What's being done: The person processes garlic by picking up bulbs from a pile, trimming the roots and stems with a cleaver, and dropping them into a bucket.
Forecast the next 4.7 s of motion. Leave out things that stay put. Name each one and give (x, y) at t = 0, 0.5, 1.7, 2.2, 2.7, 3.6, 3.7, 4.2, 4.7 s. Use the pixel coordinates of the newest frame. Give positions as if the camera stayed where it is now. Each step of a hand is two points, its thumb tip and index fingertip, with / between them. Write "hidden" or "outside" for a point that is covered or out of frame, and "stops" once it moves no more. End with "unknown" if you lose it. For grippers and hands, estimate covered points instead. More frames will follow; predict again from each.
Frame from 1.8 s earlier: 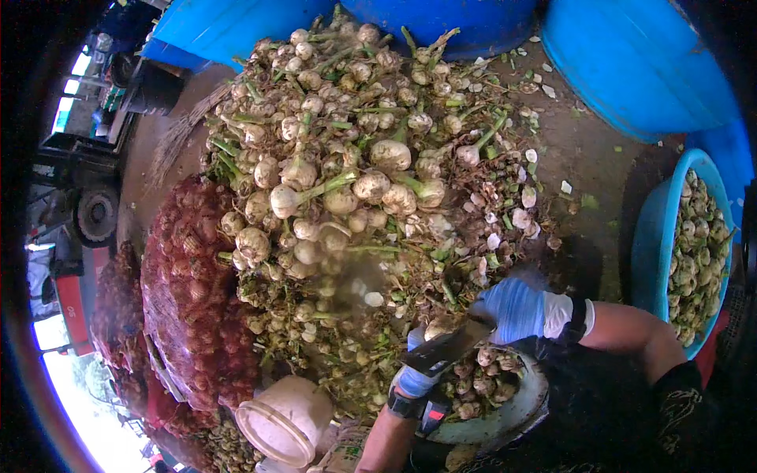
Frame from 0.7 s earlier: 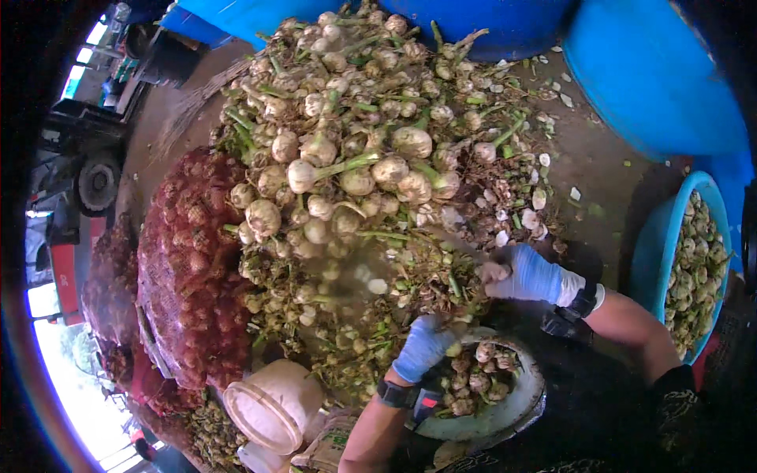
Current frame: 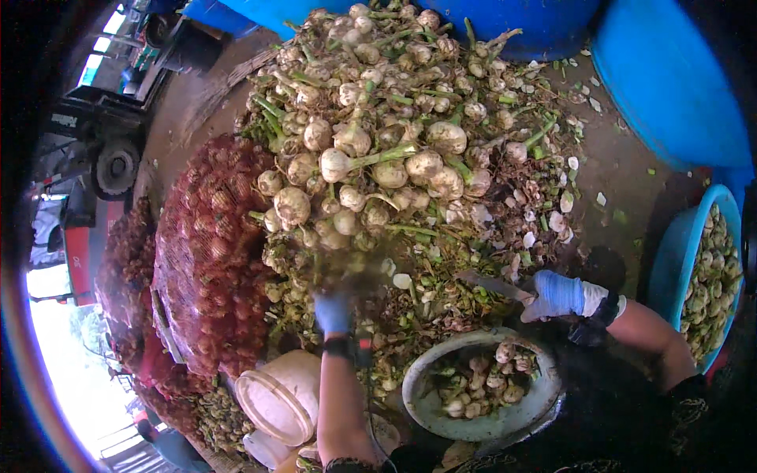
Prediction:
cleaver: (497, 286) (471, 308) (506, 262) (499, 248) (480, 330) (510, 288) (482, 306) (467, 345) (499, 260)
garlic bulb: hidden (398, 297) (430, 289) (472, 342) (462, 375) hidden hidden hidden hidden
garlic bulb: hidden hidden hidden hidden hidden (374, 299) (387, 301) (457, 326) (446, 302)
left hand: (344, 285)/(334, 275) (398, 300)/(389, 289) (396, 302)/(442, 274) (471, 329)/(475, 315) (467, 367)/(472, 349) (384, 298)/(373, 287) (408, 300)/(389, 283) (452, 325)/(470, 316) (429, 298)/(459, 280)
right hand: (522, 316)/(538, 311) (504, 312)/(508, 297) (513, 308)/(522, 296) (516, 292)/(522, 285) (522, 342)/(520, 331) (528, 303)/(531, 291) (519, 308)/(523, 293) (501, 345)/(498, 313) (513, 313)/(514, 294)

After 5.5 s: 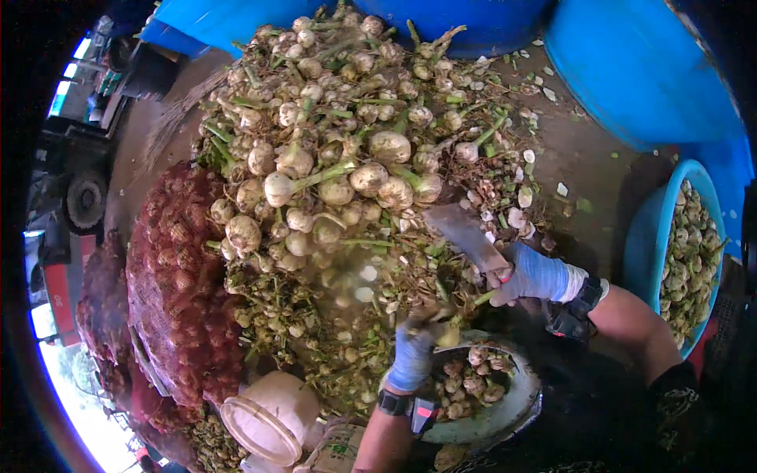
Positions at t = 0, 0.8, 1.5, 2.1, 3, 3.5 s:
cleaver: (467, 239) (482, 286) (433, 314) (438, 342) (447, 348) (476, 291)
garlic bulb: hidden hidden (416, 295) (431, 315) (444, 321) (457, 361)
left hand: (430, 320)/(435, 301) (352, 285)/(357, 289) (417, 324)/(413, 300) (418, 315)/(449, 307) (458, 338)/(459, 313) (479, 385)/(463, 335)
right hand: (494, 298)/(506, 286) (508, 310)/(525, 303) (473, 313)/(478, 293) (480, 333)/(474, 305) (489, 339)/(486, 313) (509, 295)/(514, 285)

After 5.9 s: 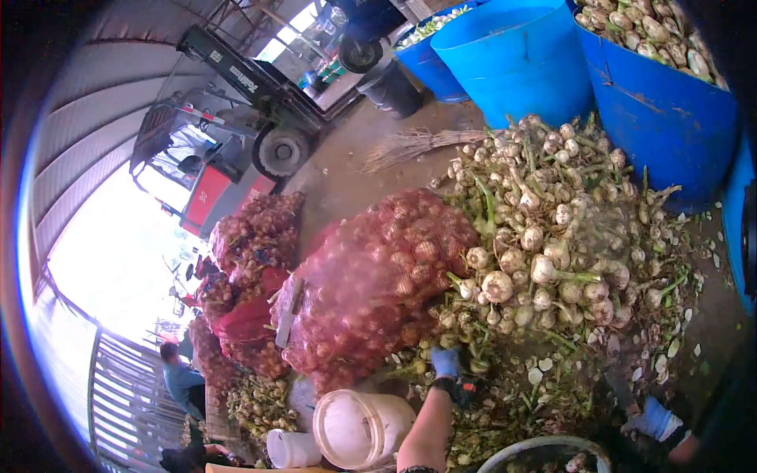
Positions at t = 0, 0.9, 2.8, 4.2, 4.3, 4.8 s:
cleaver: (622, 393) (575, 431) (615, 388) (592, 410) (609, 398) (647, 365)
garlic bulb: hidden hidden hidden (572, 437) (585, 440) (599, 417)
left hand: (447, 347)/(435, 342) (566, 380)/(605, 389) (513, 379)/(512, 375) (577, 458)/(587, 432) (585, 465)/(603, 425) (585, 395)/(601, 389)
right hand: (621, 425)/(629, 417) (602, 434)/(617, 411) (618, 422)/(624, 417) (614, 420)/(621, 405) (629, 412)/(635, 400) (632, 414)/(638, 410)

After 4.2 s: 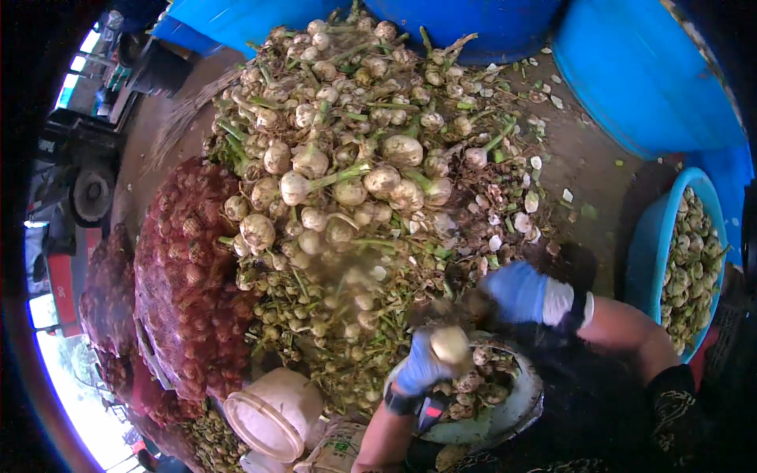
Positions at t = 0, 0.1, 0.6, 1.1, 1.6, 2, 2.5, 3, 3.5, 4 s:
cleaver: (455, 307) (474, 283) (498, 241) (479, 323) (468, 282) (467, 275) (437, 349) (447, 350) (466, 290) (473, 267)
garlic bulb: (448, 344) (457, 351) (455, 325) (460, 355) hidden hidden hidden hidden hidden hidden
garlic bulb: hidden hidden hidden hidden hidden hidden (416, 323) (444, 332) (402, 307) (459, 354)
left hand: (469, 365)/(464, 331) (475, 380)/(471, 327) (419, 307)/(442, 291) (472, 351)/(476, 334) (369, 332)/(386, 312) (388, 334)/(378, 307) (403, 309)/(425, 296) (458, 349)/(448, 327) (377, 312)/(423, 293) (465, 334)/(467, 323)
right hand: (490, 309)/(490, 289) (509, 290)/(510, 274) (507, 301)/(512, 293) (502, 327)/(515, 308) (494, 312)/(509, 307) (495, 313)/(505, 304) (480, 345)/(475, 320) (482, 342)/(484, 318) (488, 321)/(495, 304) (492, 303)/(497, 292)

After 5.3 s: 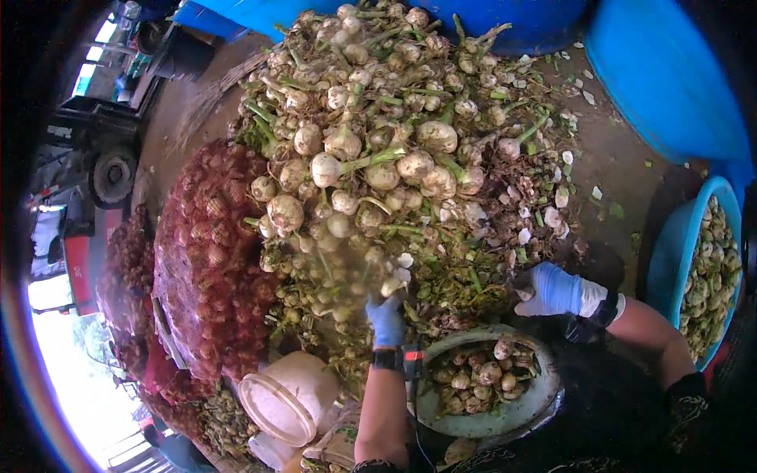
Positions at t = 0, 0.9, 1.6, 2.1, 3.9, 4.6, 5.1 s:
cleaver: (511, 284) (470, 340) (486, 300) (507, 286) (522, 277) (494, 271) (501, 316)
garlic bulb: (392, 287) (462, 327) (427, 305) (480, 361) hidden hidden hidden
garlic bulb: hidden hidden hidden hidden (460, 328) (476, 341) (479, 356)
left hand: (400, 289)/(391, 276) (483, 354)/(476, 327) (411, 298)/(434, 289) (448, 344)/(446, 313) (449, 347)/(467, 308) (479, 330)/(483, 316) (472, 340)/(477, 330)
right hand: (520, 307)/(534, 291) (515, 317)/(514, 298) (507, 317)/(504, 300) (525, 306)/(540, 292) (525, 293)/(528, 279) (519, 293)/(525, 286) (525, 324)/(529, 308)

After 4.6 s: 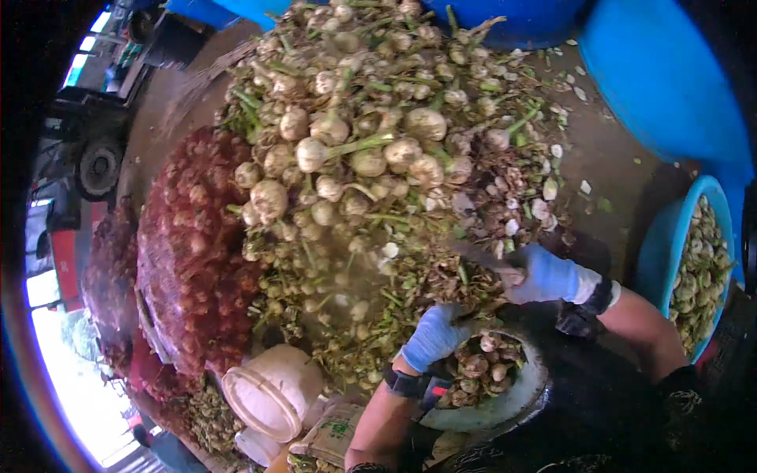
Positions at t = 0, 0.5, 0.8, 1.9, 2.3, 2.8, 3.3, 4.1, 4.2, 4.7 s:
cleaver: (485, 260) (491, 308) (496, 263) (516, 249) (517, 252) (512, 248) (513, 249) (526, 247) (537, 247) (521, 248)
left hand: (469, 320)/(473, 307) (462, 329)/(467, 319) (390, 311)/(375, 297) (343, 326)/(330, 323) (332, 295)/(318, 293) (293, 294)/(278, 294) (337, 325)/(314, 312) (273, 298)/(264, 296) (278, 293)/(279, 290) (307, 272)/(292, 274)
right hand: (510, 284)/(516, 277) (515, 316)/(518, 301) (517, 295)/(530, 291) (536, 284)/(542, 277) (533, 288)/(540, 283) (534, 287)/(539, 279) (532, 286)/(538, 279) (545, 283)/(533, 238) (549, 285)/(541, 245) (541, 286)/(542, 274)

